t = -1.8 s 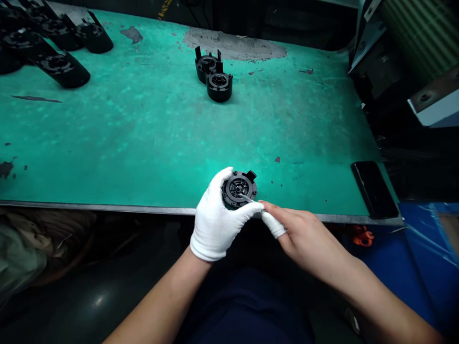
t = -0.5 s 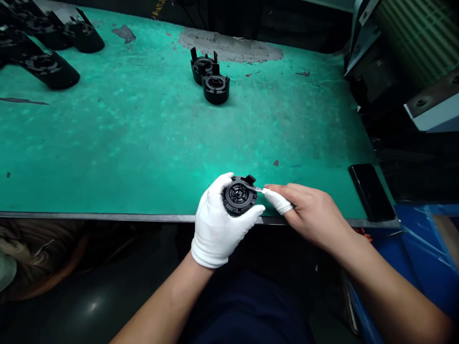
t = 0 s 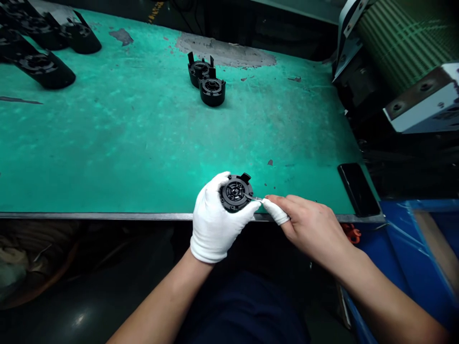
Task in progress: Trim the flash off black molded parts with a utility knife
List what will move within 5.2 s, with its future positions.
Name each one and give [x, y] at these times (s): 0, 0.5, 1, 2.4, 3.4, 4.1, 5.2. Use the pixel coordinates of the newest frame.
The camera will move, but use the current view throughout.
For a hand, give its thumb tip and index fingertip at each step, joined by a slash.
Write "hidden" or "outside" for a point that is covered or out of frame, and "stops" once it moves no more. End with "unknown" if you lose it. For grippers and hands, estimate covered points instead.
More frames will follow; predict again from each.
black round molded part: [236, 192] [239, 196] [235, 188] [240, 195] [220, 184] [225, 185] [226, 187]
slim metal utility knife: [260, 201] [267, 200] [260, 200] [262, 212] [268, 197] [247, 180] [244, 181]
left hand: [257, 203]/[229, 177] [255, 210]/[234, 175] [242, 211]/[240, 170] [260, 214]/[237, 175] [231, 196]/[203, 150] [232, 198]/[222, 161] [234, 195]/[222, 164]
right hand: [278, 210]/[267, 199] [279, 208]/[268, 200] [278, 200]/[262, 198] [282, 223]/[260, 212] [286, 204]/[268, 196] [262, 183]/[249, 179] [254, 187]/[248, 181]

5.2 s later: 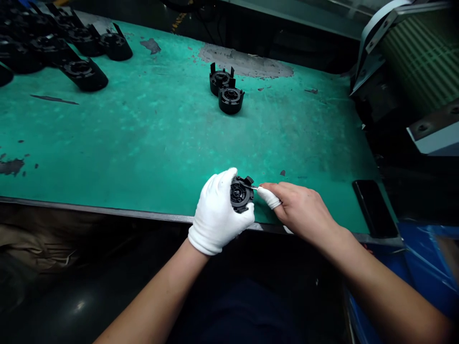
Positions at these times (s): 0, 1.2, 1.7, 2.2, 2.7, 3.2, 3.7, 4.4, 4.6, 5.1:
black round molded part: [240, 194] [235, 198] [235, 199] [227, 199] [226, 199] [218, 193] [222, 189] [221, 188] [222, 187] [253, 235]
slim metal utility knife: [257, 189] [257, 211] [255, 211] [242, 238] [234, 260] [292, 211] [246, 200] [247, 195] [275, 170] [281, 247]
left hand: [247, 203]/[238, 172] [247, 216]/[232, 170] [247, 219]/[241, 172] [244, 211]/[218, 179] [246, 212]/[214, 181] [211, 200]/[195, 162] [237, 201]/[211, 161] [234, 198]/[212, 163] [234, 196]/[211, 161] [258, 242]/[255, 218]
right hand: [268, 196]/[260, 189] [283, 222]/[253, 206] [282, 218]/[250, 210] [243, 249]/[236, 247] [228, 247]/[223, 256] [293, 214]/[279, 206] [259, 206]/[247, 197] [268, 195]/[254, 183] [281, 179]/[271, 170] [263, 248]/[256, 232]

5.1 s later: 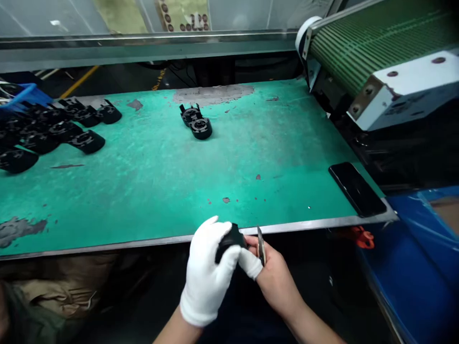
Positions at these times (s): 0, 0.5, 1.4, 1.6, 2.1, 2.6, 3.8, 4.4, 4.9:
black round molded part: [231, 243] [235, 235] [224, 232] [224, 231] [226, 230] [225, 256] [213, 251] [214, 252] hidden
slim metal utility knife: [261, 248] [257, 242] [239, 236] [238, 234] [250, 248] [230, 223] [233, 237] [236, 239] [230, 238]
left hand: [235, 248]/[228, 227] [236, 240]/[231, 225] [226, 233]/[223, 222] [225, 233]/[223, 222] [228, 231]/[225, 224] [233, 272]/[211, 223] [226, 252]/[220, 245] [225, 254]/[219, 248] unknown
right hand: [241, 253]/[239, 239] [265, 245]/[253, 245] [243, 237]/[246, 255] [242, 234]/[246, 253] [236, 248]/[237, 244] [223, 251]/[213, 247] [237, 240]/[232, 252] [239, 241]/[238, 256] [234, 238]/[236, 258]

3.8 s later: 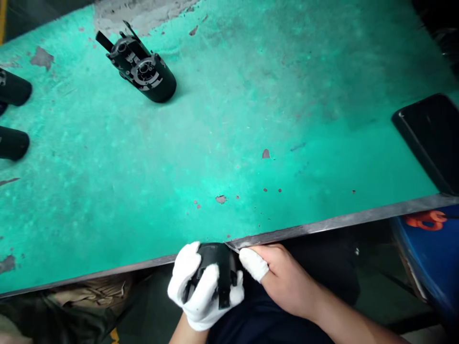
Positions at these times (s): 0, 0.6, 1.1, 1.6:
right hand: [245, 255]/[239, 270] [247, 258]/[248, 273] [240, 256]/[246, 279] [241, 254]/[248, 276]

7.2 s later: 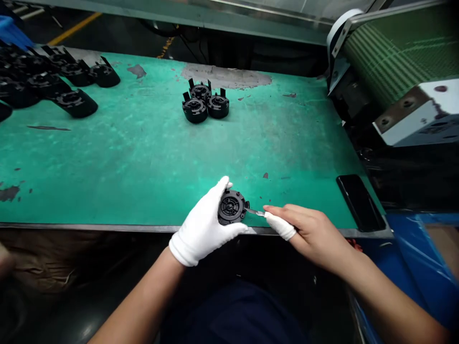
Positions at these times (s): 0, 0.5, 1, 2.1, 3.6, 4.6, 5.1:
black round molded part: [232, 207] [233, 206] [214, 196] [199, 201] [209, 212] stops
slim metal utility knife: [262, 214] [282, 186] [240, 192] [220, 191] [231, 214] [227, 216] [228, 204]
left hand: [244, 226]/[226, 178] [235, 222]/[228, 177] [233, 213]/[203, 171] [219, 212]/[189, 178] [231, 229]/[207, 190] [232, 233]/[203, 185] [231, 224]/[202, 185]
right hand: [278, 223]/[263, 211] [294, 194]/[283, 185] [254, 197]/[243, 189] [231, 193]/[223, 190] [254, 222]/[235, 210] [246, 221]/[228, 214] [246, 211]/[229, 201]

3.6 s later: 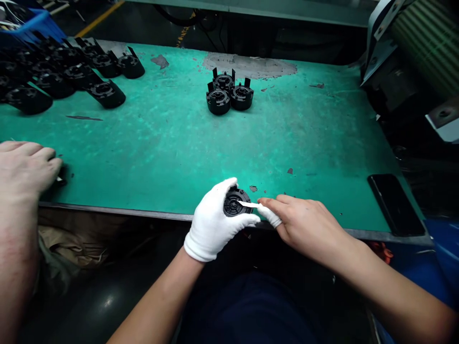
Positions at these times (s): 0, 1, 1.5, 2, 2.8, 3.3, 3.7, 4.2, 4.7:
slim metal utility knife: [256, 205] [253, 207] [253, 196] [252, 203] [256, 205] [255, 202] [256, 203] [272, 191] [259, 192]
left hand: [258, 220]/[235, 180] [262, 224]/[231, 175] [259, 215]/[230, 176] [260, 217]/[230, 177] [261, 218]/[232, 177] [261, 219]/[233, 178] [262, 220]/[234, 180] [256, 217]/[238, 217] [259, 213]/[224, 175]
right hand: [281, 216]/[260, 202] [272, 214]/[254, 205] [272, 204]/[254, 193] [272, 207]/[257, 201] [271, 213]/[265, 217] [279, 208]/[270, 211] [274, 207]/[278, 211] [281, 198]/[269, 195] [271, 198]/[255, 193]

